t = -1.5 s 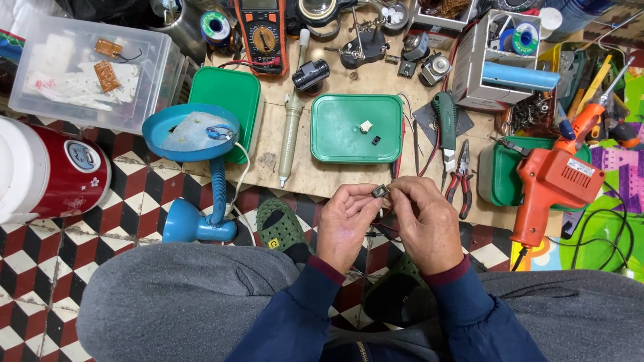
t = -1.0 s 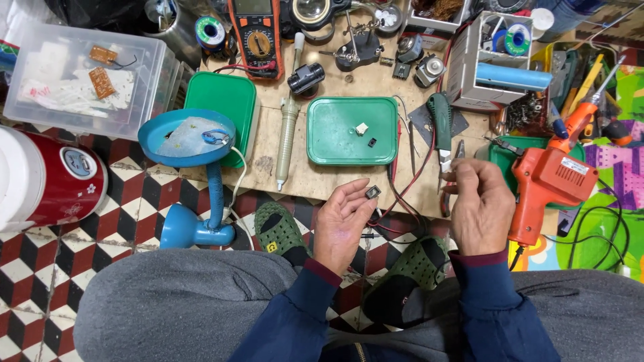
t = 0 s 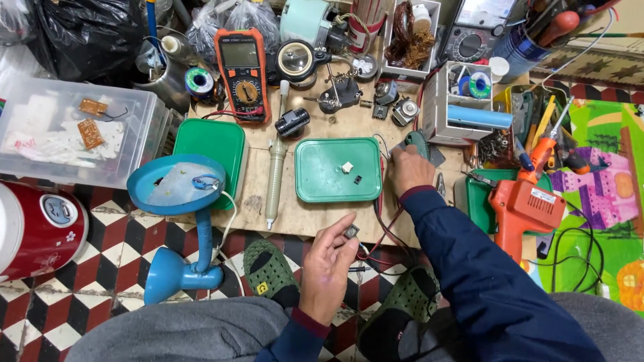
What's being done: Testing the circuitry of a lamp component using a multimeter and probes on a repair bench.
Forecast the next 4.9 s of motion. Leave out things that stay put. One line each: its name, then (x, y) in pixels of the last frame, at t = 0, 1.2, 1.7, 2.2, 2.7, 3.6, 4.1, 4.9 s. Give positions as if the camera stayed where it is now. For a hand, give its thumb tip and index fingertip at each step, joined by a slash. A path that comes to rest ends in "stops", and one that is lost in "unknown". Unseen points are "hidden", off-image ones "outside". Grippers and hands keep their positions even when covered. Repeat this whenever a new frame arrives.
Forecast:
small black switch component: (350, 231) (358, 244) (366, 249) (362, 241) (362, 237) (366, 241) stops
thin looped grey wire: (384, 147) (418, 209) (491, 293) (445, 265) (431, 248) (424, 241) (420, 242) (416, 241)
left hand: (356, 247)/(353, 218) (369, 256)/(360, 229) (374, 265)/(367, 237) (368, 256)/(363, 228) (369, 250)/(361, 226) (371, 252)/(367, 227) stops
right hand: (395, 162)/(398, 160) (400, 206)/(398, 205) (412, 264)/(429, 256) (390, 255)/(390, 246) (381, 244)/(381, 240) (380, 241)/(381, 234) stops

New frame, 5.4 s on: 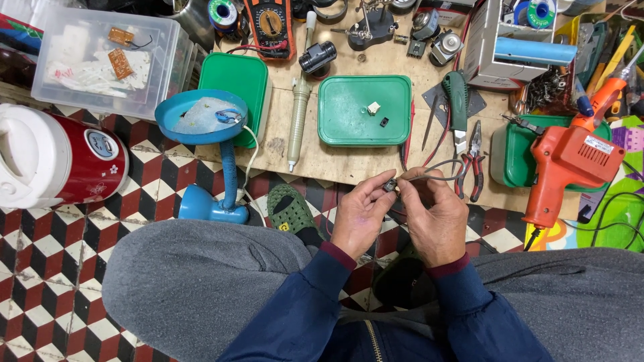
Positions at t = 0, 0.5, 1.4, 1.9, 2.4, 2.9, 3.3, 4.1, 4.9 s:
small black switch component: (389, 185) (389, 185) (392, 185) (389, 187) (388, 189) (388, 189) (388, 187) (344, 121) (346, 121)
thin looped grey wire: (439, 171) (439, 172) (438, 172) (431, 173) (431, 172) (432, 170) (427, 167) (375, 94) (374, 102)
left hand: (393, 197)/(393, 173) (394, 196)/(393, 172) (387, 194)/(392, 172) (385, 195)/(391, 176) (382, 196)/(389, 177) (381, 196)/(389, 176) (381, 195)/(389, 175) (347, 131)/(345, 112) (347, 131)/(340, 107)
right hand: (401, 181)/(402, 175) (403, 181)/(404, 174) (404, 182)/(406, 175) (399, 184)/(399, 179) (399, 185)/(399, 178) (400, 184)/(402, 179) (399, 182)/(399, 176) (355, 115)/(355, 111) (356, 118)/(356, 115)

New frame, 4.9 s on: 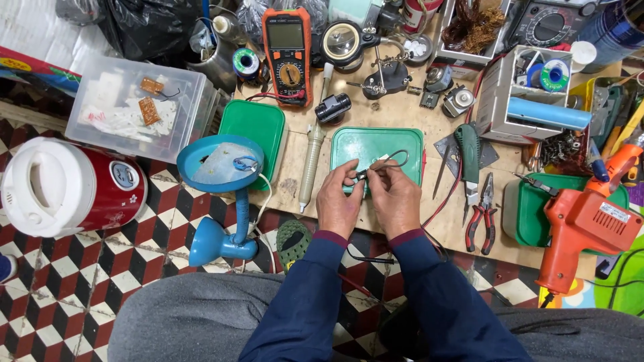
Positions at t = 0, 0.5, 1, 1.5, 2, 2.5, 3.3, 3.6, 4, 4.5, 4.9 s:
thin looped grey wire: (390, 160) (390, 168) (382, 164) (375, 162) (371, 162) (357, 158) (340, 161) (336, 160) (336, 156) (337, 154) (335, 151)
left hand: (363, 185)/(356, 162) (364, 185)/(363, 169) (359, 184)/(364, 172) (355, 182)/(364, 171) (376, 172)/(377, 158) (363, 171)/(368, 163) (357, 173)/(359, 169) (358, 174)/(361, 170) (357, 171)/(359, 169) stops
right hand: (372, 174)/(372, 171) (369, 178)/(369, 174) (371, 177)/(367, 174) (370, 177)/(366, 177) (374, 179)/(369, 180) (364, 189)/(364, 170) (368, 186)/(366, 175) (370, 184)/(370, 172) (369, 186)/(368, 176) (419, 178)/(417, 171) (425, 183)/(430, 181)

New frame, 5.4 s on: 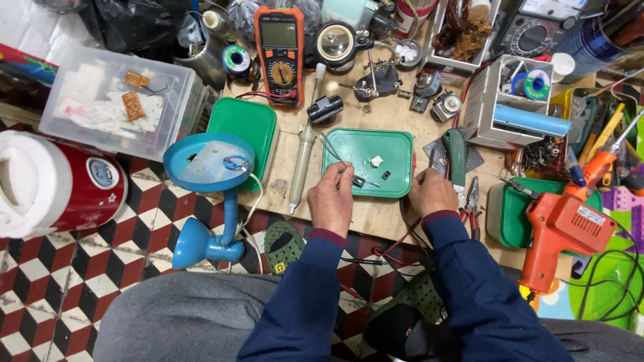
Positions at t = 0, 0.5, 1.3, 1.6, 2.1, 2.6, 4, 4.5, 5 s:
red multimeter probe: (414, 167) (434, 178) (368, 206) (351, 190) (373, 180) (373, 179) (374, 180) (377, 181) (380, 181)
right hand: (415, 183)/(417, 185) (438, 185)/(447, 158) (410, 190)/(407, 181) (381, 187)/(381, 179) (375, 185)/(380, 181) stops

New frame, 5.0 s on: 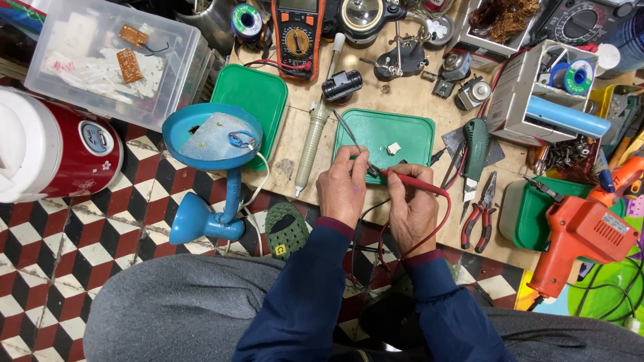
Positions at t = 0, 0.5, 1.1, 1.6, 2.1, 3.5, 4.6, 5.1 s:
thin looped grey wire: (346, 129) (351, 128) (334, 132) (323, 142) (323, 158) hidden (390, 139) (390, 139)
red multimeter probe: (417, 183) (417, 184) (423, 183) (426, 190) (422, 209) (451, 198) (464, 222) (455, 220)
left hand: (364, 155)/(364, 154) (367, 155)/(365, 156) (360, 153)/(360, 155) (352, 154)/(356, 152) (357, 165)/(360, 166) (318, 187)/(328, 158) (407, 203)/(410, 192) (408, 209)/(412, 194)
right hand: (392, 174)/(396, 172) (391, 176)/(394, 174) (397, 174)/(399, 173) (407, 180)/(401, 170) (389, 190)/(388, 185) (409, 171)/(405, 167) (429, 201)/(430, 187) (429, 199)/(429, 192)

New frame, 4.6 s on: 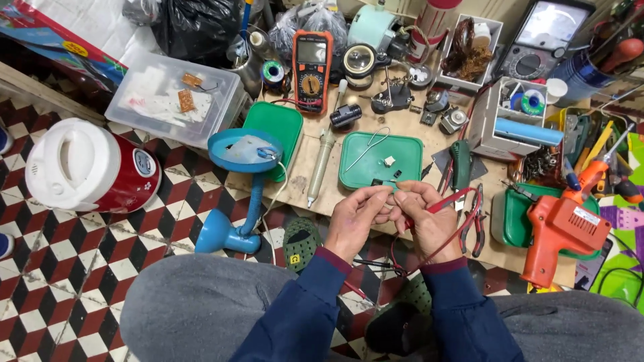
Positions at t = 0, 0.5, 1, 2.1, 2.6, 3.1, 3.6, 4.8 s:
tiny pale component: (392, 193) (394, 196) (389, 201) (382, 202) stops
left hand: (383, 196)/(387, 191) (386, 203)/(389, 193) (387, 205)/(388, 194) (371, 200)/(373, 197) (376, 202)/(375, 200) (377, 205)/(379, 202) (380, 207)/(380, 201) (378, 208)/(376, 206)
right hand: (401, 194)/(402, 184) (402, 195)/(403, 190) (401, 198)/(398, 193) (390, 203)/(386, 202) (387, 204)/(385, 202) (392, 206)/(389, 206) stops

